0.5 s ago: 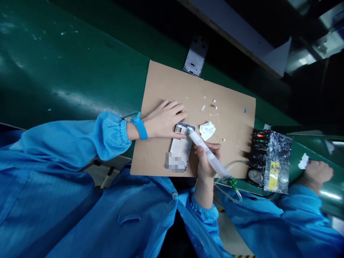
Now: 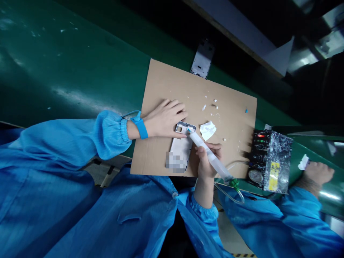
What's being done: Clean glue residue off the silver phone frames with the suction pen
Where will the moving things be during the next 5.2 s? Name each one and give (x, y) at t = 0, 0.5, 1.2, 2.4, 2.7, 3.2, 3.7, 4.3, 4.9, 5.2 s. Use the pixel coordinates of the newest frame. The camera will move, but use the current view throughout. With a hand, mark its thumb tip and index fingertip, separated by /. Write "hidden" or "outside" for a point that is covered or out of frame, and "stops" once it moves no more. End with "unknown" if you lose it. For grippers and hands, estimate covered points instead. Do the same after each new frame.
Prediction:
white syringe-style pen with blue tip and green cap: (208, 154) (209, 154) (208, 155) hidden hidden (208, 153) (208, 154) (215, 157) (217, 158) (227, 160)
silver phone frame: (181, 147) (181, 147) (181, 147) (181, 147) (181, 147) (181, 147) (181, 147) (180, 146) (186, 32) (186, 32)
left hand: (186, 136)/(181, 121) (186, 136)/(181, 122) (186, 136)/(182, 121) (185, 135)/(182, 121) (186, 136)/(182, 121) (186, 136)/(182, 120) (186, 135)/(182, 121) (186, 136)/(181, 121) (151, 57)/(150, 50) (181, 100)/(180, 95)

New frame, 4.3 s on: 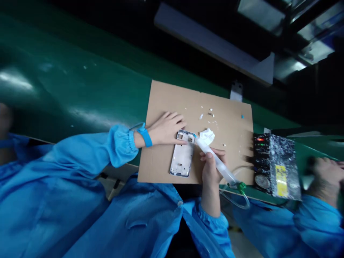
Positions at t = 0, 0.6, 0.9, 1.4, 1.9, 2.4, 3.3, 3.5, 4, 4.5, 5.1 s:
white syringe-style pen with blue tip and green cap: (217, 162) (219, 163) (229, 165) (233, 169) (227, 165) (237, 172) (232, 163) (233, 164) (234, 170) (227, 167) (214, 173)
silver phone frame: (182, 153) (194, 74) stops
left hand: (188, 144)/(182, 131) (154, 80)/(153, 75) (181, 112)/(179, 108) (201, 131)/(201, 129) (207, 135)/(206, 133) (208, 137)/(208, 136) (157, 70)/(154, 82) (153, 74)/(150, 84) (158, 76)/(153, 85) (159, 79)/(152, 86) (157, 81)/(151, 85)
right hand: (209, 151)/(211, 152) (210, 153)/(210, 150) (225, 155)/(221, 153) (229, 157)/(225, 157) (220, 155)/(220, 154) (229, 159)/(229, 163) (235, 161)/(235, 163) (234, 164)/(234, 161) (228, 156)/(228, 156) (220, 155)/(215, 155) (209, 164)/(207, 160)

